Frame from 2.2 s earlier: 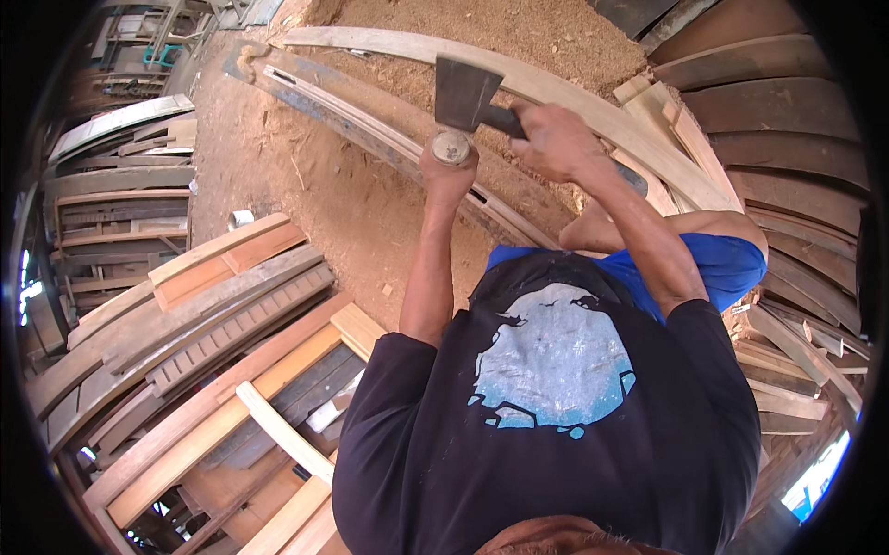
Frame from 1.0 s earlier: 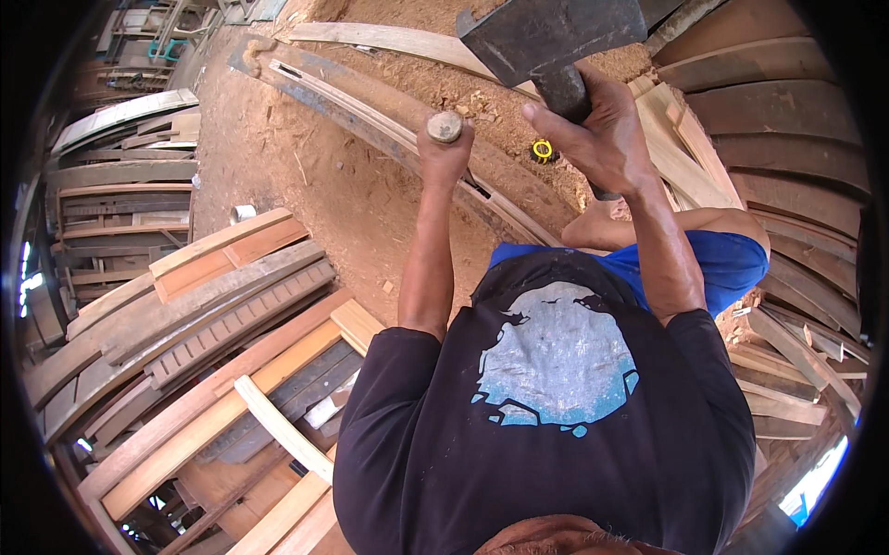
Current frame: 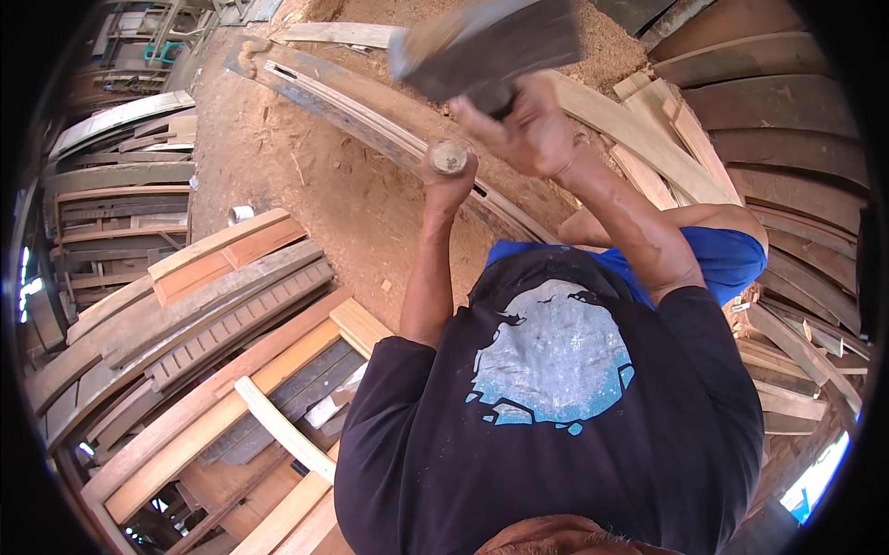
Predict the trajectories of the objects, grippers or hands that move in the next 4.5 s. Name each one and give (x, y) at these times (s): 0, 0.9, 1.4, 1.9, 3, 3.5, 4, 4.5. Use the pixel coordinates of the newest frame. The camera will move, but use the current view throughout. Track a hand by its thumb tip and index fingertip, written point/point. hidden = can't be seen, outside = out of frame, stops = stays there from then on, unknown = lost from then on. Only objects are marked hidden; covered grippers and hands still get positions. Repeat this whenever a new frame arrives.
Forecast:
hatchet with black handle: (489, 69) (487, 76) (485, 60) (451, 66) (572, 35) (554, 34) (497, 109) (477, 126)
chisel with round wooden handle: (449, 160) (456, 134) (448, 153) (434, 151) (442, 128) (437, 128) (460, 137) (450, 153)
left hand: (473, 152)/(458, 145) (477, 132)/(465, 123) (471, 151)/(458, 144) (461, 141)/(444, 141) (466, 121)/(454, 121) (461, 122)/(451, 122) (480, 130)/(469, 121) (476, 147)/(463, 142)
right hand: (467, 118)/(470, 105) (485, 120)/(489, 103) (458, 98)/(463, 79) (456, 117)/(455, 91) (524, 63)/(540, 47) (506, 66)/(529, 51) (516, 130)/(521, 110) (507, 151)/(507, 126)

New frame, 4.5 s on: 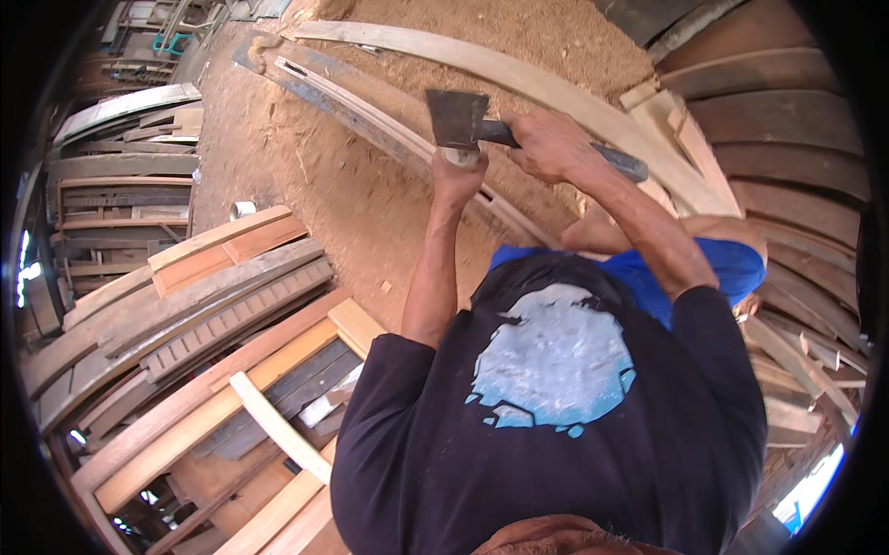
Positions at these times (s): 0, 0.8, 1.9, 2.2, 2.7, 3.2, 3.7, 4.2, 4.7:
hatchet with black handle: (489, 130) (494, 118) (510, 94) (478, 149) (557, 76) (607, 57) (505, 124) (559, 56) (508, 131)
chisel with round wooden handle: (460, 155) (448, 172) (455, 167) (463, 181) (455, 138) (463, 130) (473, 145) (457, 138) (479, 152)
left hand: (486, 151)/(473, 146) (478, 165)/(465, 156) (479, 164)/(466, 154) (488, 178)/(477, 169) (482, 132)/(465, 130) (487, 128)/(477, 129) (498, 139)/(489, 126) (480, 136)/(471, 137) (504, 143)/(495, 128)
right hand: (518, 156)/(518, 132) (462, 148)/(456, 123) (499, 150)/(493, 122) (498, 182)/(495, 159) (525, 115)/(526, 80) (561, 84)/(576, 67) (525, 142)/(525, 122) (537, 93)/(542, 61) (533, 155)/(531, 128)

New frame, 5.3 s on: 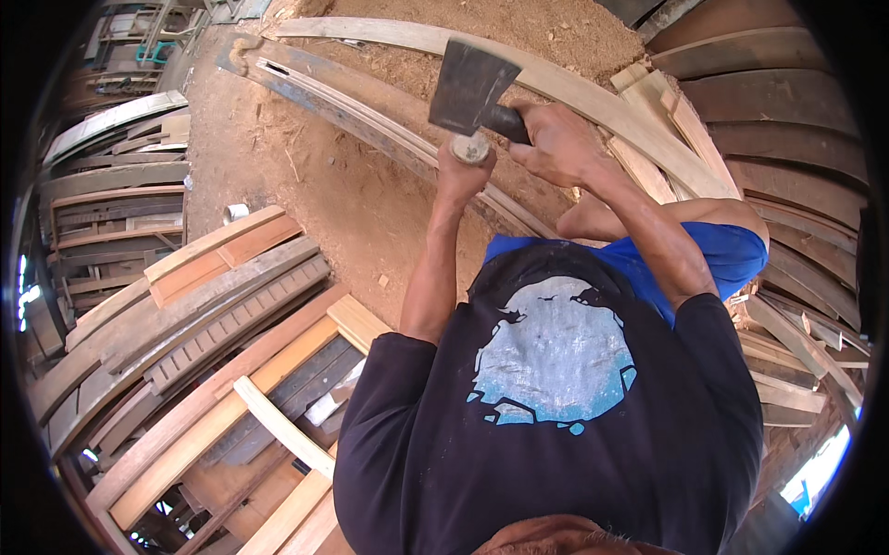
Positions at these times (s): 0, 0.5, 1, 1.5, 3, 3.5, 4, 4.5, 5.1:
hatchet with black handle: (496, 114) (535, 59) (484, 103) (478, 124) (489, 68) (501, 69) (560, 43) (539, 43) (501, 62)
chisel with round wooden handle: (469, 148) (444, 136) (473, 156) (475, 172) (453, 150) (436, 138) (439, 134) (447, 128) (432, 135)
left hand: (494, 149)/(480, 137) (470, 132)/(461, 132) (494, 155)/(484, 149) (497, 171)/(484, 164) (480, 145)/(466, 143) (461, 132)/(449, 133) (463, 127)/(450, 126) (472, 126)/(460, 122) (459, 132)/(448, 131)
right hand: (517, 145)/(512, 122) (525, 99)/(524, 70) (506, 135)/(509, 112) (504, 155)/(498, 131) (488, 118)/(490, 98) (500, 114)/(499, 84) (517, 86)/(532, 65) (505, 88)/(506, 54) (501, 108)/(503, 83)

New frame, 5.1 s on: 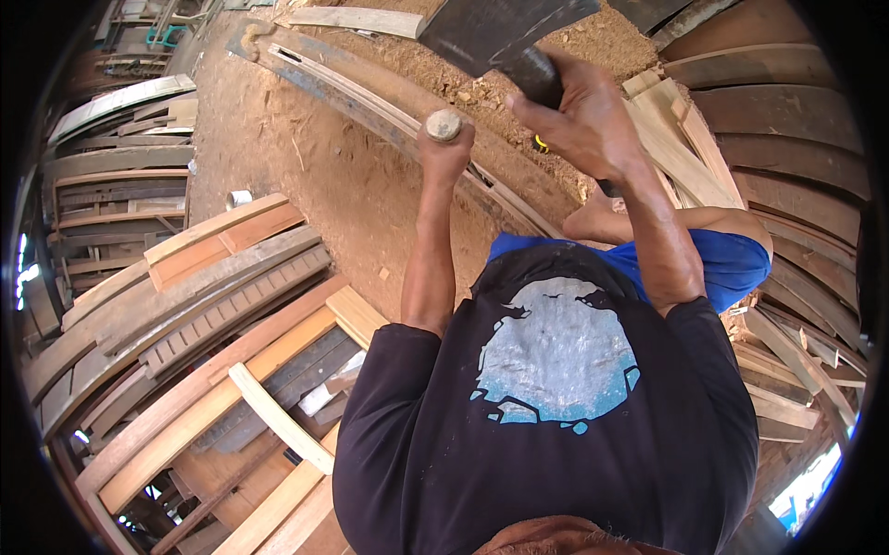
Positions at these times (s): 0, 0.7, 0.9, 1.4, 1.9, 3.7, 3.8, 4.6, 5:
hatchet with black handle: (520, 55) (521, 55) (495, 128) (487, 139) (514, 88) (539, 90) (532, 86) (479, 132) (472, 146)
chisel with round wooden handle: (443, 128) (462, 157) (471, 155) (463, 167) (435, 137) (468, 168) (464, 163) (451, 165) (452, 170)
left hand: (470, 125)/(459, 124) (487, 153)/(473, 150) (496, 146)/(481, 144) (492, 162)/(481, 152) (461, 129)/(450, 134) (492, 154)/(480, 139) (493, 154)/(482, 137) (478, 157)/(469, 151) (480, 157)/(469, 150)
right hand: (517, 101)/(520, 77) (516, 105)/(513, 79) (522, 146)/(522, 124) (496, 154)/(495, 132) (520, 133)/(517, 100) (467, 137)/(457, 101) (463, 141)/(453, 104) (506, 159)/(501, 137) (489, 156)/(484, 131)

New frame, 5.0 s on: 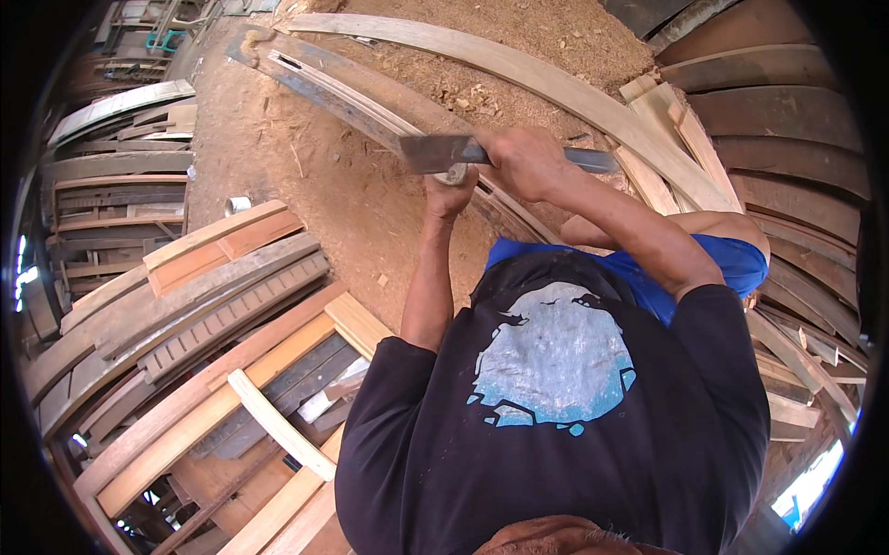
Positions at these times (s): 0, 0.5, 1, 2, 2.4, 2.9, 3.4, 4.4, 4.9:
hatchet with black handle: (469, 153) (500, 106) (480, 145) (535, 53) (557, 49) (547, 47) (514, 72) (494, 127) (492, 156)
chisel with round wooden handle: (450, 176) (431, 160) (461, 172) (450, 130) (455, 134) (461, 135) (472, 134) (480, 167) (480, 180)
left hand: (478, 164)/(467, 157) (458, 147)/(447, 150) (485, 164)/(473, 149) (476, 130)/(468, 133) (479, 131)/(469, 132) (483, 134)/(476, 136) (496, 137)/(489, 128) (499, 162)/(485, 158) (496, 167)/(482, 147)
right hand: (487, 162)/(482, 137) (505, 150)/(505, 124) (501, 160)/(503, 142) (517, 101)/(510, 57) (515, 97)/(528, 73) (509, 96)/(521, 64) (510, 118)/(510, 93) (522, 155)/(514, 132) (519, 173)/(515, 152)

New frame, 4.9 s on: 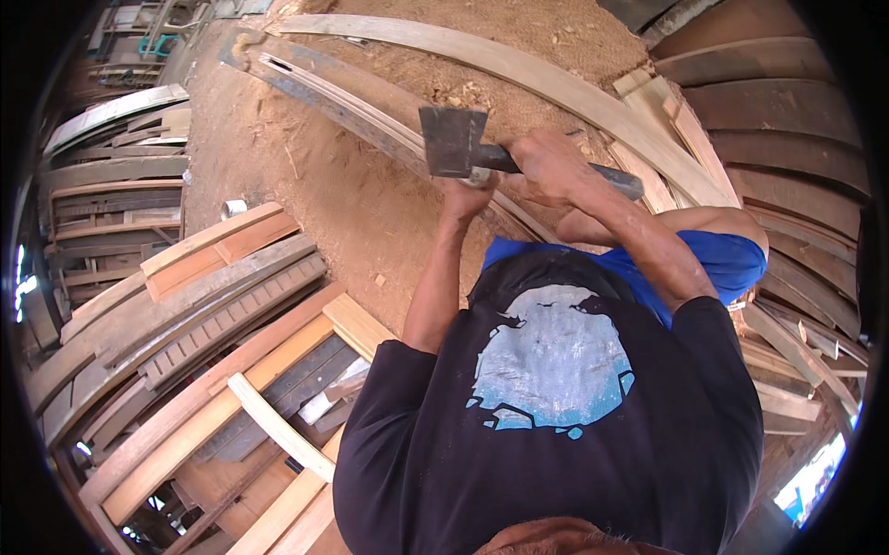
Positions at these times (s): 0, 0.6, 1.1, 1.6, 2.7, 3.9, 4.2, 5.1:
hatchet with black handle: (486, 154) (532, 81) (501, 128) (487, 147) (537, 76) (523, 142) (585, 147) (578, 142)
chisel with round wooden handle: (475, 178) (446, 145) (482, 149) (474, 173) (439, 126) (425, 139) (547, 160) (583, 189)
left hand: (491, 165)/(477, 145) (477, 139)/(464, 140) (501, 144)/(493, 135) (493, 160)/(483, 150) (465, 121)/(454, 124) (451, 135)/(442, 134) (556, 159)/(546, 142) (472, 165)/(433, 141)
right hand: (514, 172)/(510, 150) (506, 119)/(503, 78) (523, 145)/(522, 123) (506, 156)/(500, 136) (517, 120)/(516, 92) (515, 171)/(521, 159) (563, 152)/(565, 155) (566, 155)/(569, 149)

